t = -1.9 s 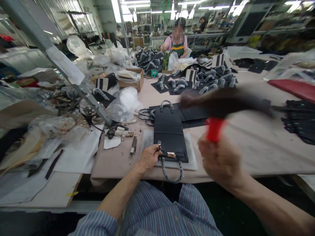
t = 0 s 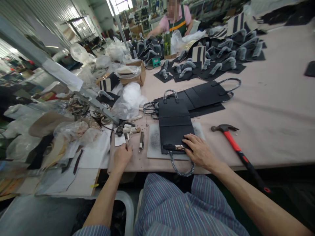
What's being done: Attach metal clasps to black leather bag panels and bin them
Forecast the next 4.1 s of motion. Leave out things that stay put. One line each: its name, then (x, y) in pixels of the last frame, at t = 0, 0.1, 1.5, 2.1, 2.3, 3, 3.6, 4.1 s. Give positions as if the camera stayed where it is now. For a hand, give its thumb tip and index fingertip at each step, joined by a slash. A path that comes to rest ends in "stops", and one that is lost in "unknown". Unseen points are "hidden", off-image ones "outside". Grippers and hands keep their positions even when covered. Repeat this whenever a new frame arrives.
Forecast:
dark pronged metal punch: (141, 141) (141, 141) (141, 141) (141, 141) (141, 141) (138, 138) (159, 137) (166, 136)
left hand: (131, 146)/(129, 149) (130, 148)/(128, 150) (163, 153)/(171, 153) (135, 142)/(136, 141) (139, 143)/(139, 145) (139, 146)/(137, 145) (165, 142)/(162, 138) (174, 140)/(172, 138)
right hand: (186, 148)/(183, 142) (186, 148)/(184, 144) (197, 154)/(189, 154) (196, 152)/(190, 139) (197, 151)/(190, 138) (197, 152)/(189, 141) stops

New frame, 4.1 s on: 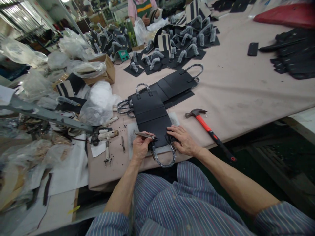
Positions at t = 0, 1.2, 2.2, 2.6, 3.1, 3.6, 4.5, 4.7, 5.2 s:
red-handled claw hammer: (209, 131) (209, 131) (206, 127) (202, 133) (182, 123) (212, 102) (205, 134) stops
dark pronged metal punch: (144, 134) (150, 135) (153, 134) (155, 133) (156, 134) (155, 133) (154, 134) (147, 135) (147, 135)
left hand: (151, 137)/(150, 135) (155, 138)/(156, 137) (156, 139)/(157, 138) (156, 140)/(158, 138) (156, 140)/(158, 138) (156, 140)/(158, 139) (156, 139)/(158, 138) (153, 139)/(155, 138) (154, 137)/(155, 136)
right hand: (176, 142)/(166, 133) (176, 142)/(166, 134) (205, 131)/(206, 126) (199, 130)/(201, 135) (185, 131)/(194, 137) (194, 128)/(199, 136) (170, 140)/(165, 134) stops

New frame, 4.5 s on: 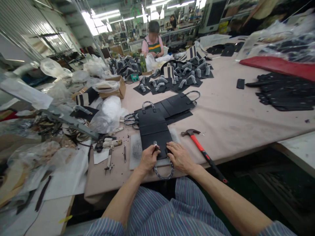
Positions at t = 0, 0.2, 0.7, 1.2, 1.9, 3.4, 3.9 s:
red-handled claw hammer: (202, 151) (202, 151) (202, 151) (202, 151) (202, 151) (194, 141) (204, 123)
right hand: (170, 153)/(166, 147) (169, 153)/(166, 148) (170, 153)/(166, 147) (170, 153)/(166, 147) (181, 153)/(178, 145) (193, 146)/(201, 150) (197, 135)/(204, 143)

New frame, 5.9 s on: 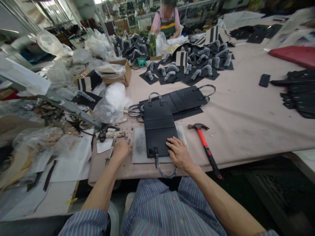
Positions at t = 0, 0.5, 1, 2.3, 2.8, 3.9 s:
red-handled claw hammer: (205, 146) (205, 146) (205, 146) (205, 146) (203, 141) (200, 150)
thin metal punch: (129, 142) (153, 139) (159, 142) (164, 144) stops
left hand: (130, 147)/(127, 149) (155, 139)/(152, 138) (161, 143)/(160, 143) (164, 147)/(166, 147) stops
right hand: (170, 151)/(165, 144) (170, 151)/(166, 144) (170, 151)/(165, 144) (204, 151)/(206, 148) (200, 149)/(203, 155) (201, 156)/(207, 165)

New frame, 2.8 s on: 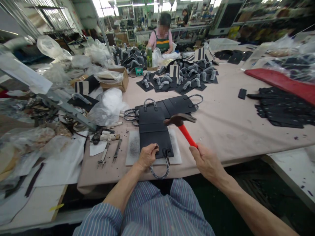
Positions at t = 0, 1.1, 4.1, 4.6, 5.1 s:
red-handled claw hammer: (192, 143) (190, 152) hidden (193, 152) (193, 152)
thin metal punch: (157, 147) (156, 147) (122, 146) stops
right hand: (188, 149)/(192, 156) (191, 157)/(195, 165) unknown

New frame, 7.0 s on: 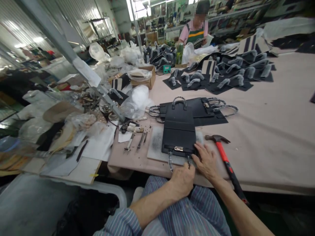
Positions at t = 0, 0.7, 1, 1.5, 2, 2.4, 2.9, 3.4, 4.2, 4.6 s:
wide pronged metal punch: (131, 141) (131, 138) (130, 140) (150, 134) (180, 137) (149, 130) (156, 139) (156, 140) (156, 140) (158, 143)
left hand: (189, 178)/(192, 169) (134, 142)/(132, 140) (131, 147)/(128, 146) (158, 138)/(155, 136) (188, 142)/(186, 139) (158, 133)/(154, 131) (162, 141)/(160, 140) (163, 141)/(161, 140) (164, 142)/(163, 141) (164, 144)/(164, 142)

